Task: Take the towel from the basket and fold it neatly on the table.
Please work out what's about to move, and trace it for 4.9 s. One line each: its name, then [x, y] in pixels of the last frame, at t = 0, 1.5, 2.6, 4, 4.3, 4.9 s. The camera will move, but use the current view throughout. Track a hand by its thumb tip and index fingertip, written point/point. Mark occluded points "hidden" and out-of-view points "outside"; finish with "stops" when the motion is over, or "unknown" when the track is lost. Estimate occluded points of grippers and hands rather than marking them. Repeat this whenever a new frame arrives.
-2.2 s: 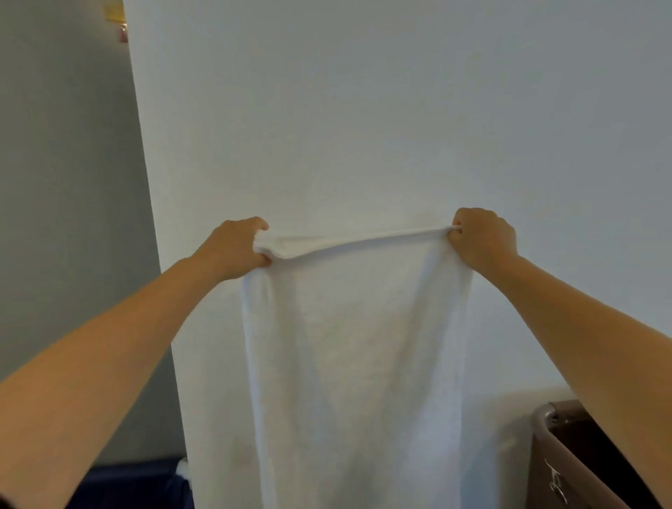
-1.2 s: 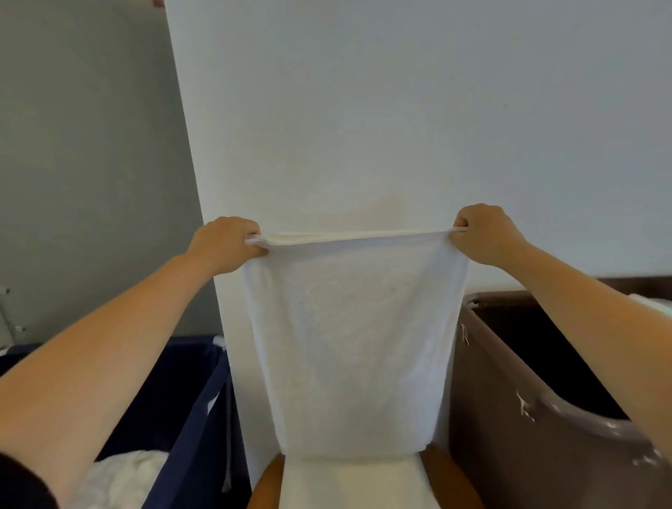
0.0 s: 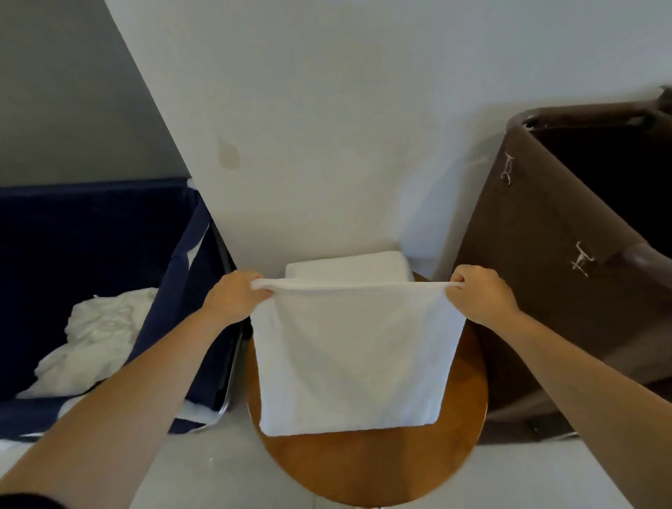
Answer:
white towel: [355, 355] [345, 346] [351, 353] [349, 329] [347, 298] [347, 303]
left hand: [271, 287]/[261, 297] [309, 311]/[317, 304] [312, 314]/[302, 310] [311, 306]/[303, 294] [304, 257]/[297, 250] [306, 289]/[291, 291]
right hand: [456, 284]/[459, 293] [350, 308]/[357, 291] [387, 316]/[402, 307] [384, 302]/[392, 294] [377, 252]/[379, 240] [385, 287]/[392, 284]

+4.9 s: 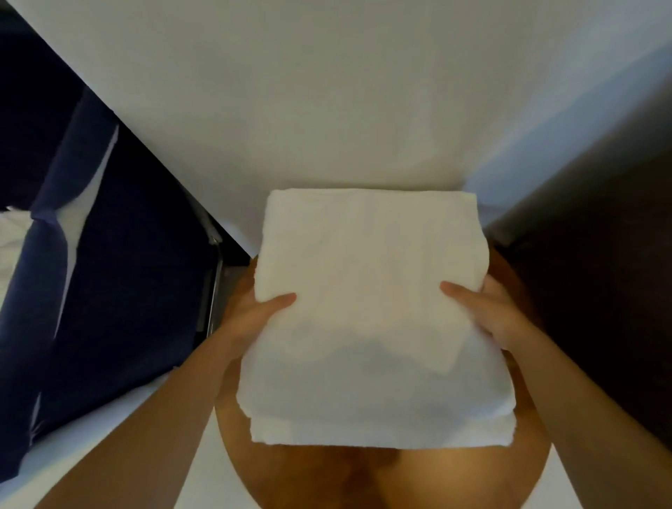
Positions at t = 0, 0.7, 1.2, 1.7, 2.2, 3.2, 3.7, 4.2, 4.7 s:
white towel: [373, 304] [373, 324] [383, 307] [382, 304] [391, 311] [420, 323] [419, 318] [391, 310] [374, 309]
stack of folded white towels: [380, 432] [373, 329] [384, 318] [386, 313] [385, 316] [410, 321] [411, 319] [387, 314] [373, 316]
left hand: [305, 290]/[280, 266] [302, 312]/[270, 281] [300, 302]/[294, 295] [314, 308]/[306, 297] [330, 288]/[292, 268] [394, 303]/[346, 276] [392, 298]/[340, 273] [368, 296]/[316, 271] [355, 294]/[321, 271]
right hand: [442, 282]/[450, 270] [435, 310]/[476, 270] [291, 357]/[328, 289] [293, 351]/[330, 286] [404, 331]/[449, 277] [450, 296]/[455, 305] [448, 299]/[452, 303] [418, 289]/[447, 281] [415, 299]/[437, 290]

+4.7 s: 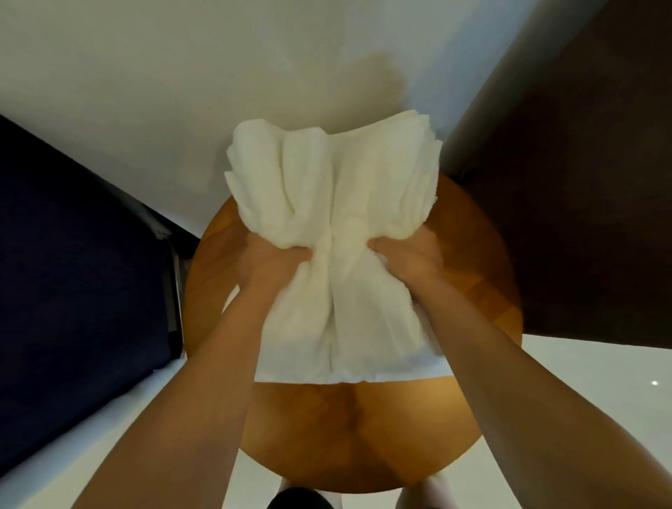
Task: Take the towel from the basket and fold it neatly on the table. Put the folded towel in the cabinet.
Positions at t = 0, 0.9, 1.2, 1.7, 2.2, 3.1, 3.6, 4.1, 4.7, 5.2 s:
white towel: [336, 257] outside hidden hidden outside outside outside outside outside outside
stack of folded white towels: [336, 264] outside hidden hidden outside outside outside outside outside outside
left hand: [312, 246]/[274, 233] outside unknown
right hand: [373, 235]/[393, 223] outside unknown

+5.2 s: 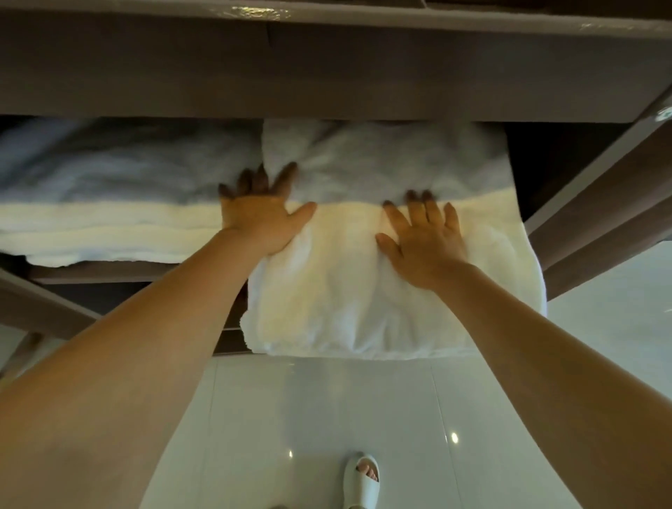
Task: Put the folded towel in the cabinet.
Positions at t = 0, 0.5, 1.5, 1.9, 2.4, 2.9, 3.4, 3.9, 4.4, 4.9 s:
white towel: [383, 241] [403, 232] [409, 230] [402, 211] [404, 199] [399, 196] [394, 194] [381, 197] [394, 192] [394, 192]
stack of folded white towels: [388, 252] [409, 246] [418, 245] [414, 236] [417, 233] [404, 230] [396, 224] [384, 228] [404, 224] [404, 224]
left hand: [310, 201]/[294, 160] [279, 283]/[237, 257] [263, 250]/[257, 183] [248, 253]/[252, 194] [257, 255]/[251, 189] [293, 249]/[273, 184] [326, 217]/[300, 161] [353, 215]/[339, 179] [110, 271]/[105, 224] outside
right hand: [381, 232]/[389, 194] [271, 315]/[302, 247] [332, 299]/[321, 269] [318, 248]/[301, 216] [333, 270]/[326, 203] [412, 265]/[387, 202] [384, 212]/[400, 176] [406, 210]/[427, 172] [87, 273]/[135, 203] unknown

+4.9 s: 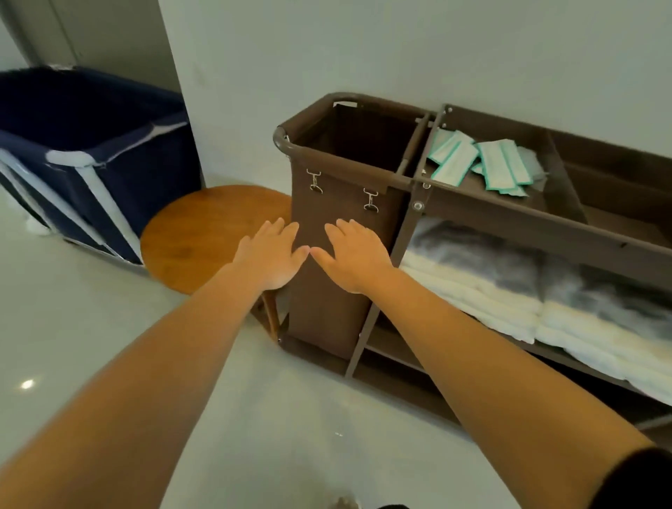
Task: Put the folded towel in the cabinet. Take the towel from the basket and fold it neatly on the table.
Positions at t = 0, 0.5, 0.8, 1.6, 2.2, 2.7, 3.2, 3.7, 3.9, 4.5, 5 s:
white towel: hidden hidden hidden [121, 191] [121, 191] [121, 191] [121, 191] [112, 180] [106, 167] [92, 129] [66, 84]
left hand: [310, 241]/[297, 216] [181, 173]/[177, 158] [110, 153]/[105, 140] [12, 119]/[17, 116] [38, 117]/[42, 115] [74, 157]/[82, 157] [102, 183]/[109, 182] [110, 170]/[110, 175] [109, 154]/[101, 149] [90, 125]/[98, 124] [65, 48]/[50, 36]
right hand: [312, 245]/[326, 219] [196, 171]/[214, 156] [128, 146]/[144, 136] [39, 119]/[57, 112] [58, 120]/[76, 120] [84, 155]/[101, 158] [106, 176]/[121, 179] [92, 175]/[117, 175] [104, 162]/[113, 164] [89, 98]/[97, 98] [43, 73]/[70, 75]

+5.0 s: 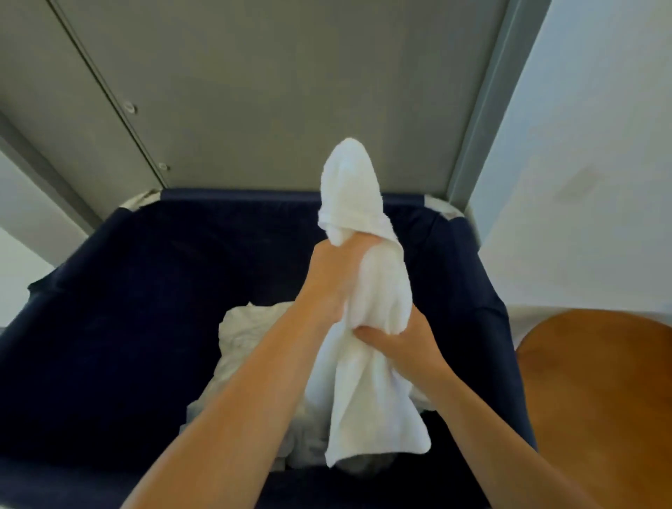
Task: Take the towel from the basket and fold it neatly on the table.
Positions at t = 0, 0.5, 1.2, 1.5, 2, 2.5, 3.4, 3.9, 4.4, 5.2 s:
white towel: [368, 315] [475, 338] outside outside outside outside outside outside outside outside
left hand: [372, 239]/[365, 235] [548, 284]/[524, 256] unknown
right hand: [347, 328]/[370, 291] [519, 224]/[521, 195] unknown

